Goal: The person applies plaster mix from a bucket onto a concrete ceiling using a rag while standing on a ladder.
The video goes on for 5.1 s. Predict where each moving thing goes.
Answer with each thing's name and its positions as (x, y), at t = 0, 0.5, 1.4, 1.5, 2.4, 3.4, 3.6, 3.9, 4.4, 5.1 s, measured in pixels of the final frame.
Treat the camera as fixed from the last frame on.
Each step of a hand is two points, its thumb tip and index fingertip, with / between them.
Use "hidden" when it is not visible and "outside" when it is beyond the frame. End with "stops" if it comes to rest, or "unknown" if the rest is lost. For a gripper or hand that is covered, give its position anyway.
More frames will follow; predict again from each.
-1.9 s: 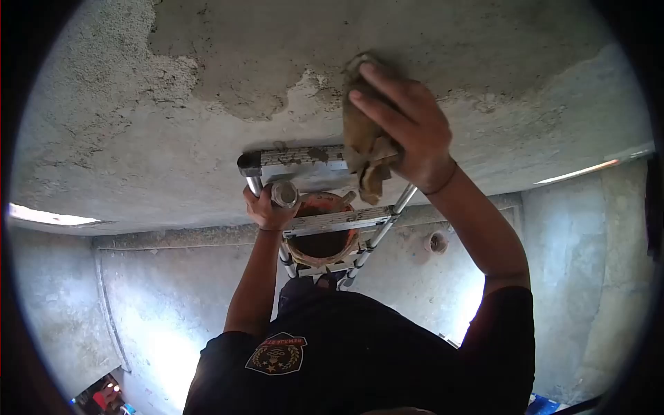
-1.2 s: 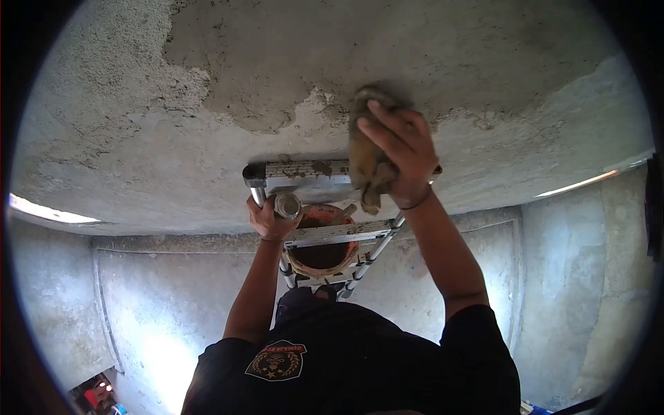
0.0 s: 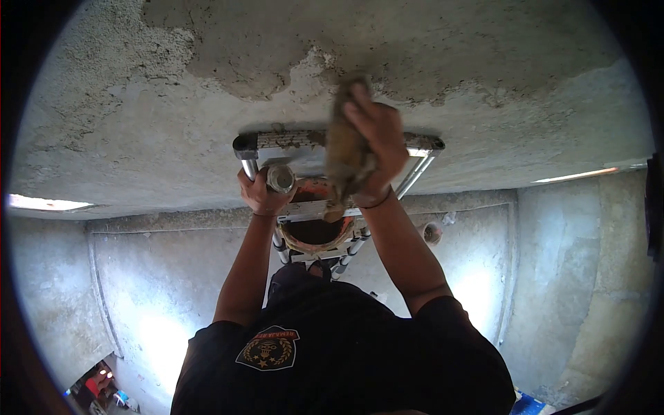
brown plaster-stained rag: (345, 145) (344, 133) (366, 139) (364, 134) (329, 141) (368, 130) (355, 129) (379, 127) (372, 143) (367, 125)
right hand: (319, 143)/(337, 103) (332, 135)/(348, 97) (347, 136)/(359, 100) (358, 133)/(371, 98) (320, 144)/(324, 105) (350, 126)/(366, 95) (354, 116)/(368, 89) (372, 122)/(386, 87) (355, 152)/(372, 100) (348, 128)/(372, 91)

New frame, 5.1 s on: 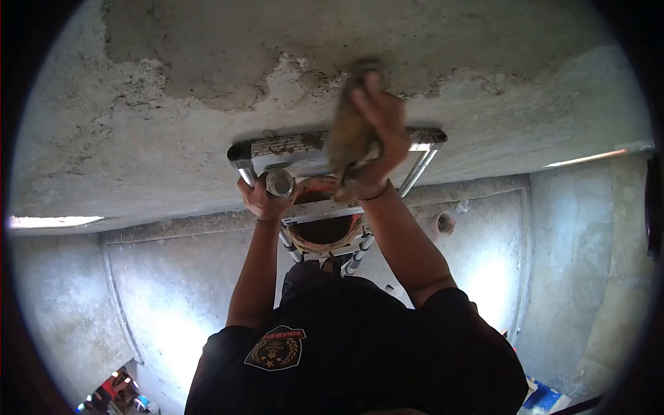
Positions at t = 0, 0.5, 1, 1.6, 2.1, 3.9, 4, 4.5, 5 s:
brown plaster-stained rag: (351, 129) (359, 145) (437, 240) (441, 271) (413, 344) (520, 193) (603, 184) hidden hidden
right hand: (331, 133)/(352, 91) (351, 150)/(355, 107) (426, 238)/(429, 227) (438, 264)/(439, 264) (408, 340)/(404, 342) (504, 199)/(514, 186) (596, 179)/(611, 167) unknown

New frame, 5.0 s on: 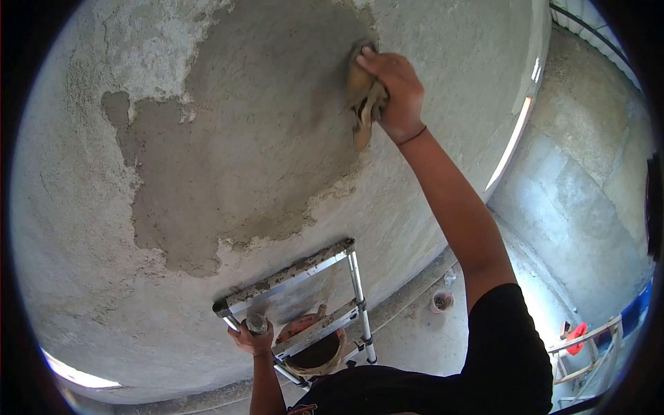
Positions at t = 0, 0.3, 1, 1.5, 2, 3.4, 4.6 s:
brown plaster-stained rag: (363, 91) (344, 141) (321, 120) (369, 80) (363, 81) (300, 233) (291, 244)
right hand: (364, 94)/(352, 69) (349, 127)/(334, 110) (339, 101)/(319, 83) (366, 71)/(356, 55) (360, 75)/(354, 59) (300, 236)/(293, 216) (293, 243)/(288, 220)

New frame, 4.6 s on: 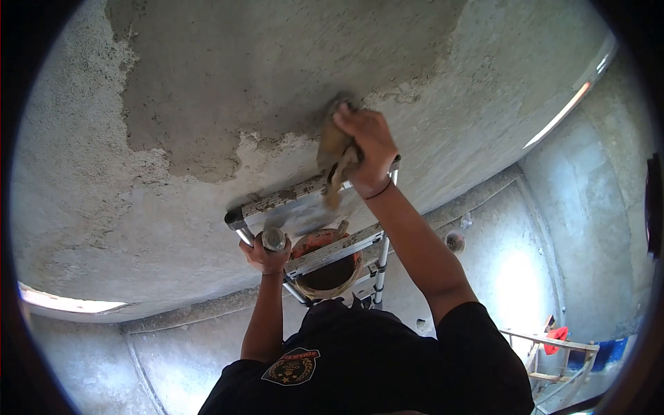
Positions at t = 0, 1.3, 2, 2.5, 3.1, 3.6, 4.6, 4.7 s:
brown plaster-stained rag: (336, 147) (328, 163) (347, 163) (380, 233) (451, 265) (457, 272) (468, 276) (467, 276)
plastic water bottle: (274, 240) (274, 240) (274, 240) (273, 240) (271, 239) (274, 243) (321, 263) (342, 264)
left hand: (283, 238)/(264, 232) (283, 238)/(264, 233) (282, 237)/(265, 233) (282, 237)/(265, 232) (281, 235)/(261, 231) (282, 240)/(260, 229) (330, 266)/(312, 245) (349, 272)/(338, 247)
right hand: (338, 147)/(339, 116) (328, 166)/(327, 136) (334, 157)/(332, 138) (366, 241)/(363, 225) (448, 262)/(445, 254) (458, 269)/(453, 262) (472, 274)/(466, 266) (472, 273)/(464, 264)

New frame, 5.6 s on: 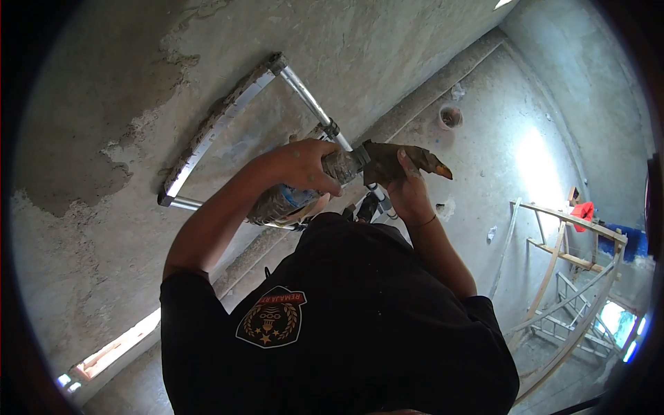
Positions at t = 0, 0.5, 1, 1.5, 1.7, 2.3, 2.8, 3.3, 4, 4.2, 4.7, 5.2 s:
brown plaster-stained rag: (399, 162) (393, 165) (389, 162) (386, 161) (385, 162) (382, 166) (383, 165) (381, 164) (377, 141) (356, 129) (245, 51) (169, 118)
plastic water bottle: (299, 190) (295, 191) (293, 186) (290, 185) (289, 186) (287, 188) (289, 188) (287, 191) (251, 189) (221, 213) (209, 192) (210, 193)
left hand: (334, 190)/(333, 160) (334, 190)/(328, 163) (332, 185)/(322, 162) (331, 181)/(320, 166) (324, 182)/(323, 166) (319, 184)/(326, 162) (323, 182)/(318, 164) (321, 185)/(317, 167) (251, 180)/(237, 169) (213, 207)/(198, 210) (212, 185)/(188, 191) (214, 187)/(186, 193)
right hand: (402, 153)/(387, 148) (395, 154)/(378, 151) (392, 151)/(371, 148) (390, 149)/(371, 149) (388, 152)/(371, 151) (385, 156)/(366, 155) (388, 154)/(370, 154) (387, 153)/(368, 152) (387, 134)/(365, 127) (365, 124)/(345, 115) (227, 63)/(230, 45) (179, 112)/(158, 102)

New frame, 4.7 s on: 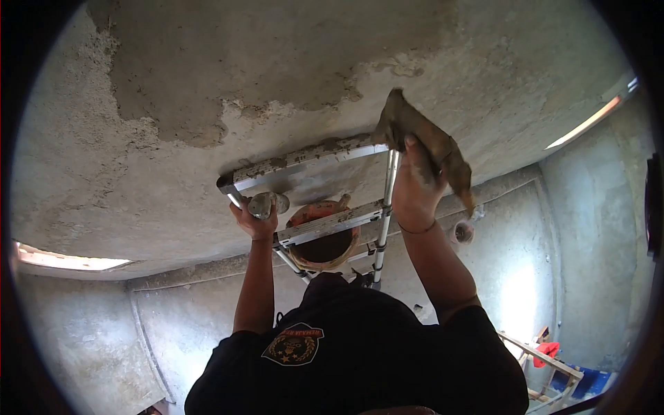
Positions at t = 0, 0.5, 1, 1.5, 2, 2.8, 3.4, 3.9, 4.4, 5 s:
brown plaster-stained rag: (425, 140) (308, 129) (311, 147) (320, 140) (325, 122) (315, 121) (303, 148) (312, 131) (325, 117) (320, 150)
right hand: (409, 138)/(415, 124) (319, 130)/(311, 107) (312, 150)/(306, 124) (316, 148)/(316, 117) (322, 130)/(320, 104) (319, 130)/(313, 98) (308, 142)/(304, 118) (297, 134)/(304, 101) (323, 127)/(320, 99) (323, 146)/(316, 119)

